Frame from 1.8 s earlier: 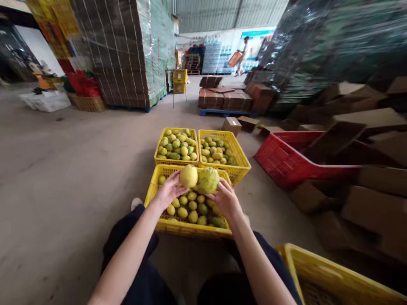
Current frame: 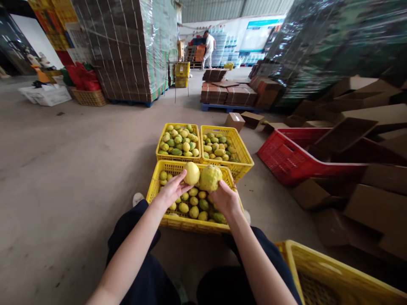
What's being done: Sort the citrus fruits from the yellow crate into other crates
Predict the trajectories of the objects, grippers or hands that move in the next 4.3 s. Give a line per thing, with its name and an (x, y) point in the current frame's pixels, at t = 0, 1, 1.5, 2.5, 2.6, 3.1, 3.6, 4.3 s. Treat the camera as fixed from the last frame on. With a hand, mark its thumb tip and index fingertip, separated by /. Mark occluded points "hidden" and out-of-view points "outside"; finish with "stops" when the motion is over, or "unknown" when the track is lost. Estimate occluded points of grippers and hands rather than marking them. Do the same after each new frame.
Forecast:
smooth yellow lemon: (191, 174) (195, 176) (188, 181) (192, 182) (192, 182) (187, 184) (186, 194) (185, 193)
large bumpy yellow-green lemon: (211, 178) (212, 186) (207, 187) (211, 187) (211, 188) (214, 191) (211, 199) (211, 199)
left hand: (188, 170)/(191, 171) (187, 174)/(188, 173) (197, 183)/(190, 177) (192, 174)/(193, 175) (191, 173)/(194, 175) (184, 169)/(195, 173) (187, 177)/(193, 189) (186, 171)/(192, 186)
right hand: (218, 180)/(212, 172) (215, 181)/(210, 177) (211, 182)/(206, 177) (214, 182)/(213, 179) (216, 181)/(211, 180) (219, 178)/(210, 180) (215, 184)/(208, 187) (212, 183)/(209, 187)

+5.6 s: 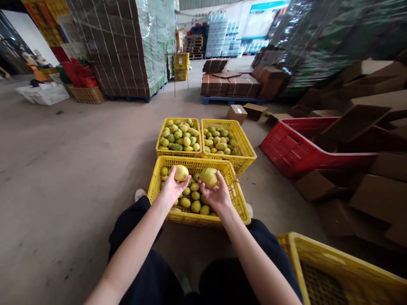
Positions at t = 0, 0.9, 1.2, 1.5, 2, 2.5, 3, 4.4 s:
left hand: (175, 166)/(181, 168) (190, 174)/(179, 163) (191, 175)/(180, 163) (192, 176)/(181, 164) (192, 176)/(181, 164) (193, 176)/(183, 162) (180, 167)/(187, 165) (175, 162)/(184, 165)
right hand: (213, 171)/(207, 173) (198, 182)/(212, 167) (197, 184)/(209, 168) (198, 183)/(211, 168) (199, 182)/(211, 167) (198, 183)/(209, 167) (215, 174)/(207, 171) (216, 169)/(206, 170)

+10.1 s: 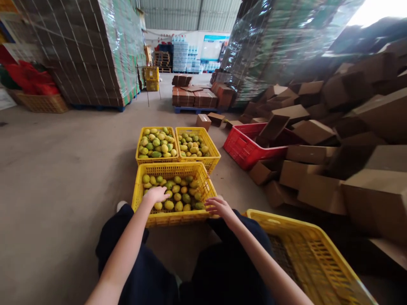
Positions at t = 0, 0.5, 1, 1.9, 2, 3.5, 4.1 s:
yellow crate full of lemons: (157, 145) (157, 145) (157, 145) (160, 144) (159, 145) (161, 139) (162, 131)
left hand: (169, 195)/(166, 192) (154, 207)/(152, 205) (148, 170)/(142, 166) (152, 161)/(148, 148) (152, 160)/(148, 148) (152, 150)/(149, 138) (155, 138)/(151, 128)
right hand: (206, 202)/(205, 202) (194, 227)/(193, 228) (191, 180)/(192, 175) (166, 158)/(173, 150) (166, 158)/(172, 150) (167, 146)/(172, 138) (167, 137)/(171, 128)

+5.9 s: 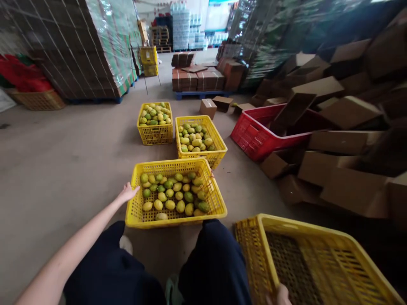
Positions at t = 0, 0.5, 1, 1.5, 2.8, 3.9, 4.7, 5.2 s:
empty yellow crate: hidden hidden (283, 167) (79, 138) (110, 156) (115, 155) (139, 154) (141, 154)
left hand: (139, 185)/(130, 183) (120, 188)/(123, 189) (87, 180)/(91, 171) (43, 175)/(27, 157) (124, 168)/(125, 166) (124, 167)/(111, 168) (115, 171)/(108, 172) (114, 169)/(113, 168)

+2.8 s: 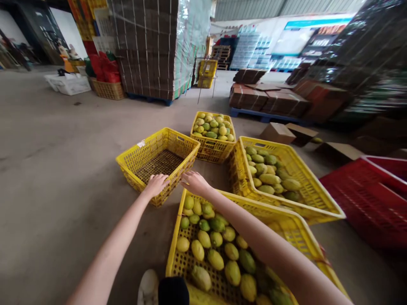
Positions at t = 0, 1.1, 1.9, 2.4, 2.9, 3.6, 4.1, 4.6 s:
yellow crate partly filled with lemons: (238, 254) (238, 254) (238, 254) (238, 254) (238, 254) (238, 254) (238, 254) (254, 295)
empty yellow crate: (159, 163) (164, 163) (190, 171) (193, 172) (193, 167) (201, 156) (213, 162) (212, 165)
left hand: (167, 182)/(167, 179) (166, 180)/(151, 175) (155, 180)/(146, 177) (154, 177)/(153, 175) (154, 171)/(155, 169) (171, 156)/(170, 151) (183, 173)/(173, 166) (174, 243)/(174, 240)
right hand: (181, 183)/(183, 181) (194, 207)/(195, 212) (215, 184)/(215, 184) (222, 184)/(222, 182) (222, 174)/(219, 175) (225, 155)/(225, 156) (244, 174)/(248, 170) outside

